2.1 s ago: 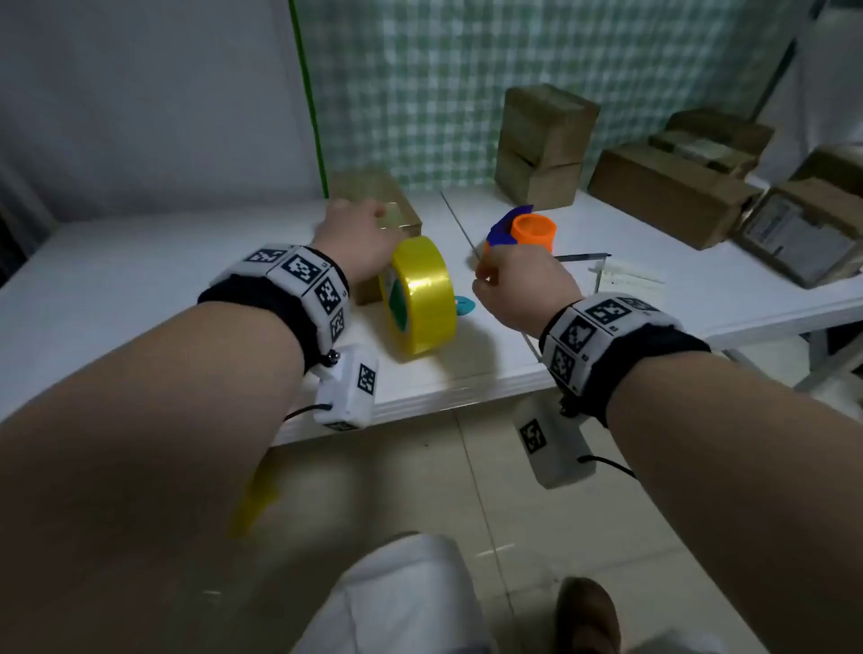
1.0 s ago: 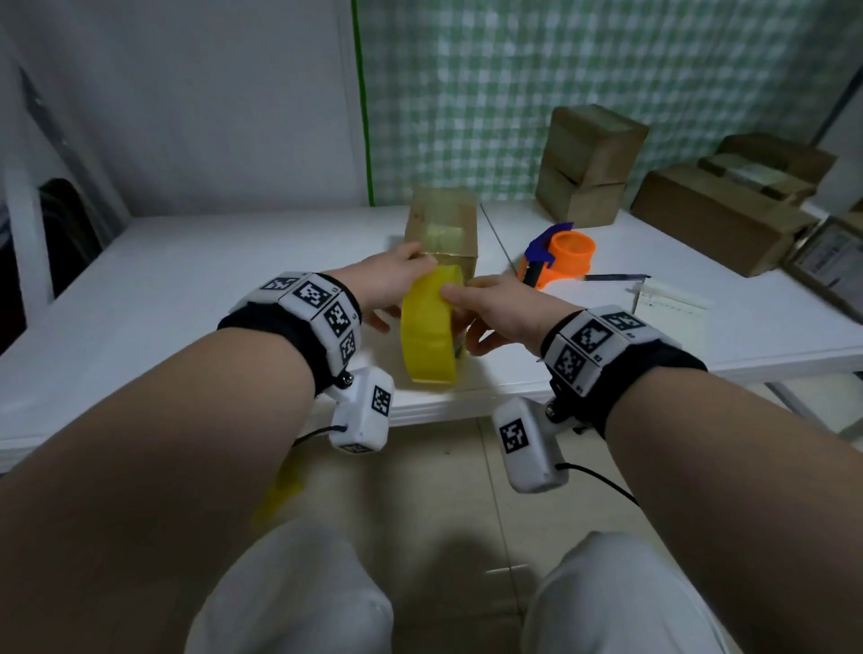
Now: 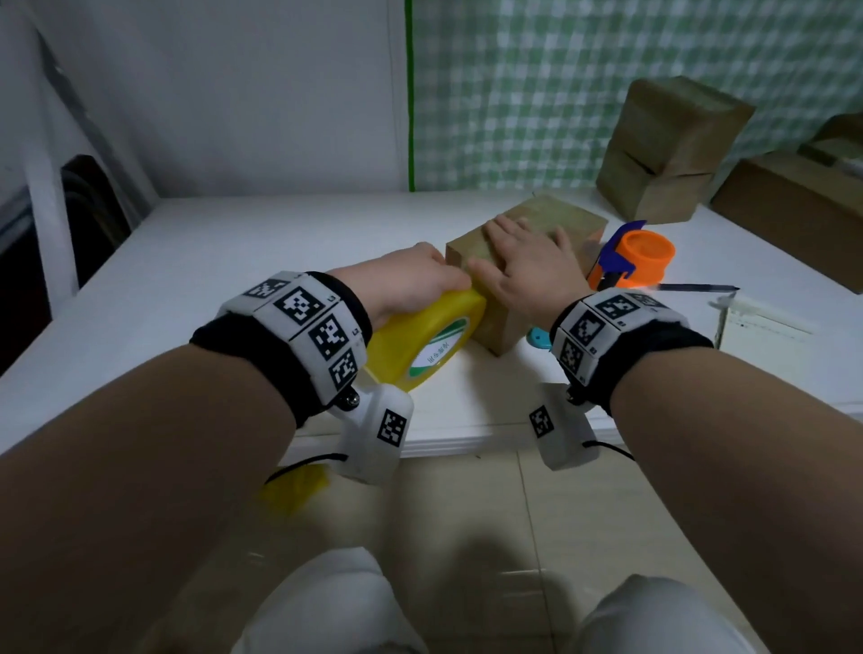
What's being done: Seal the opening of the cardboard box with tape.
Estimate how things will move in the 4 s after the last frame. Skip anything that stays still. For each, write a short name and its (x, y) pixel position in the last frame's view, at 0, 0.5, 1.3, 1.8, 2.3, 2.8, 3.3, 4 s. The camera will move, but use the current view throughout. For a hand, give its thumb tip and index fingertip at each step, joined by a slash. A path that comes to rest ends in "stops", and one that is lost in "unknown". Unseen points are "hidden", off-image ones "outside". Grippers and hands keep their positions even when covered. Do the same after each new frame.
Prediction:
yellow tape roll: (423, 334) (431, 346) (429, 346) (454, 360) stops
small teal cutter: (542, 337) (542, 337) (549, 323) (564, 252) (516, 267) (515, 265) (510, 269) (506, 273)
left hand: (471, 275)/(452, 270) (463, 274)/(453, 292) (468, 275)/(458, 288) (494, 289)/(481, 299) (491, 288)/(479, 297) (487, 291)/(478, 302) (484, 290)/(476, 303) (486, 293)/(484, 301)
right hand: (470, 257)/(487, 219) (508, 228)/(508, 210) (548, 329)/(557, 320) (554, 251)/(549, 241) (503, 267)/(498, 256) (489, 282)/(503, 266) (484, 286)/(500, 272) (488, 293)/(492, 282)

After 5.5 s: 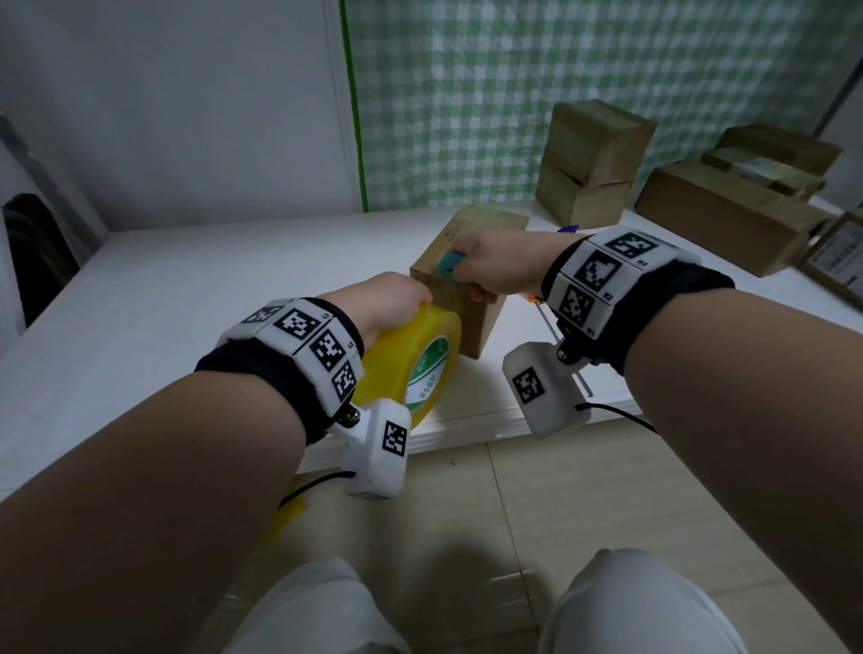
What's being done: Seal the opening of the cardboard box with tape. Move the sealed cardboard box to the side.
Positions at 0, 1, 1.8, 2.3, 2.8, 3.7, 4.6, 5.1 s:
yellow tape roll: (411, 363) (412, 360) (353, 341) (361, 361) (345, 347) stops
small cardboard box: (469, 276) (469, 276) (469, 276) (469, 276) (472, 292) (468, 305) stops
small teal cutter: (452, 264) (454, 286) (498, 349) (521, 360) stops
left hand: (425, 298)/(431, 308) (427, 295)/(426, 309) (377, 298)/(368, 285) (394, 340)/(381, 310) (458, 281)/(462, 256) (482, 338)/(459, 263) (497, 340)/(458, 286) (480, 353)/(462, 274)
right hand: (461, 272)/(457, 283) (450, 289)/(450, 285) (490, 344)/(498, 344) (531, 347)/(534, 343) (508, 254)/(494, 257) (496, 277)/(486, 263) (480, 311)/(486, 266) (481, 338)/(487, 271)

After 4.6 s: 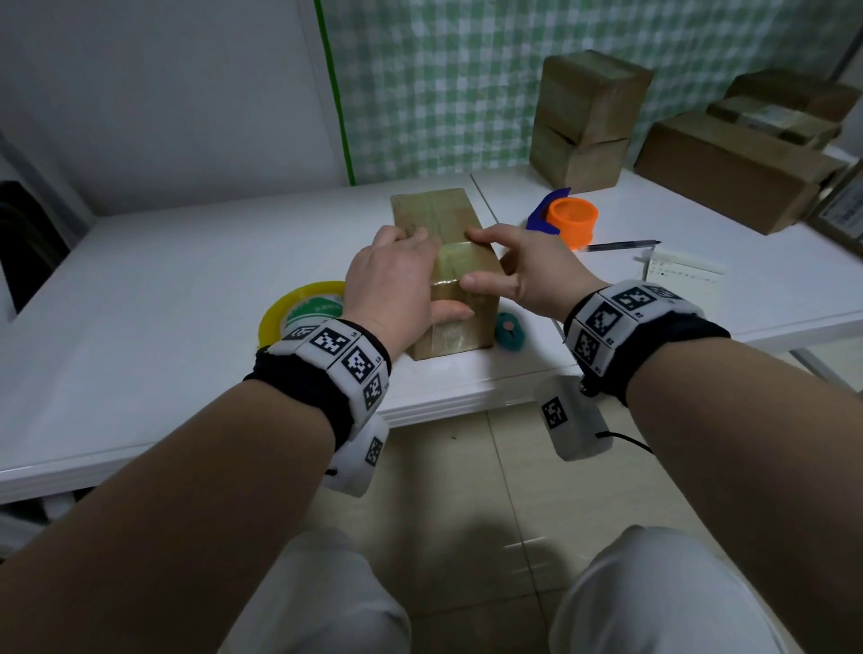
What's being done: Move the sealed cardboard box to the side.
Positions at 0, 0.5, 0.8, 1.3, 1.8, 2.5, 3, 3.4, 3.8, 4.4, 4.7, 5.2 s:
yellow tape roll: (309, 318) (309, 318) (309, 318) (309, 318) (309, 318) (309, 318) (309, 318) (309, 318) (334, 328) (439, 265) stops
small cardboard box: (445, 274) (447, 273) (444, 271) (445, 275) (443, 275) (432, 232) (475, 160) (470, 161) (482, 160) stops
left hand: (476, 309)/(437, 254) (460, 322)/(440, 241) (463, 298)/(444, 223) (452, 303)/(435, 246) (434, 307)/(434, 243) (358, 214)/(370, 204) (404, 207)/(413, 201) (391, 238)/(390, 232) (388, 333)/(367, 282) (438, 261)/(432, 221) (433, 236)/(430, 214) (420, 213)/(426, 218)
right hand: (458, 278)/(466, 232) (460, 306)/(467, 237) (465, 291)/(454, 220) (467, 300)/(477, 246) (459, 306)/(485, 247) (411, 216)/(459, 174) (463, 152)/(501, 129) (457, 160)/(482, 154) (432, 262)/(439, 274) (427, 234)/(437, 217) (438, 223)/(433, 223) (439, 215)/(436, 223)

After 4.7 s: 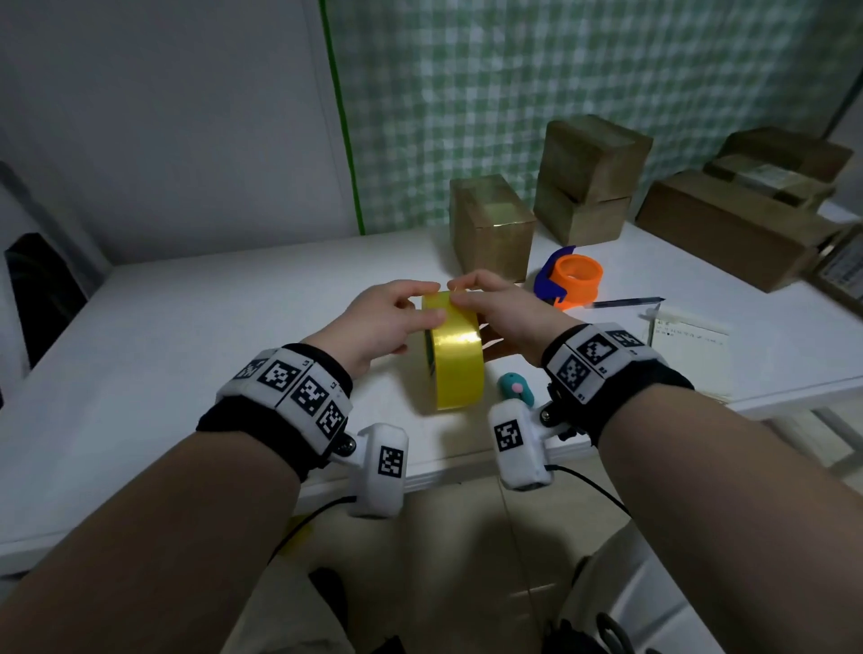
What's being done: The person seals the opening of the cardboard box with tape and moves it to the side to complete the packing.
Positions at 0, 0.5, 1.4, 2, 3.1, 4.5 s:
left hand: (445, 308)/(442, 283) (432, 285)/(438, 288) (453, 275)/(449, 287) (437, 284)/(455, 283) (437, 301)/(433, 285) (444, 276)/(442, 277)
right hand: (450, 296)/(444, 293) (451, 287)/(447, 292) (456, 315)/(460, 291) (451, 298)/(445, 291) (453, 313)/(459, 290) (458, 298)/(460, 294)

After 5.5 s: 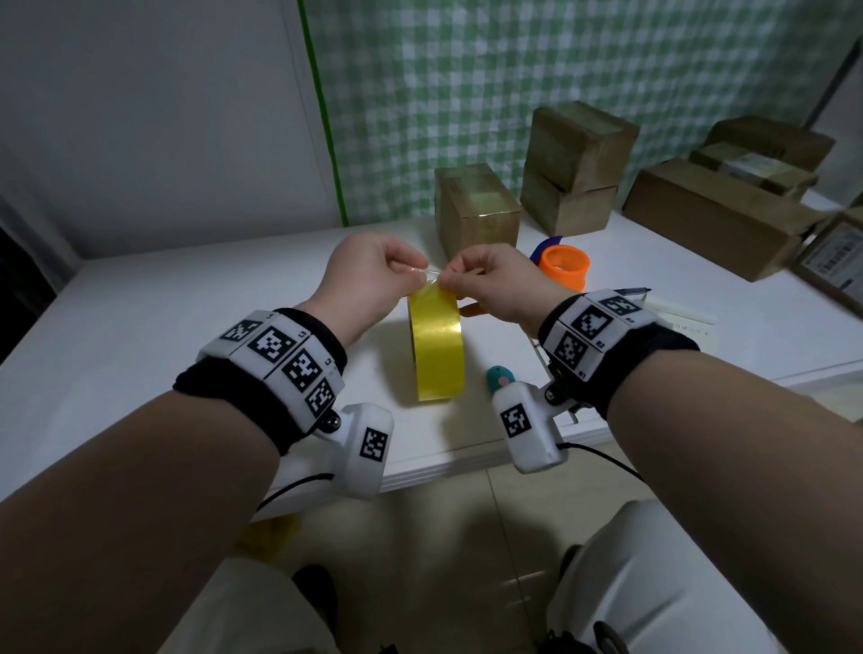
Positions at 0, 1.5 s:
left hand: (425, 274)/(430, 262) (423, 281)/(423, 288)
right hand: (440, 276)/(441, 285) (421, 288)/(442, 281)

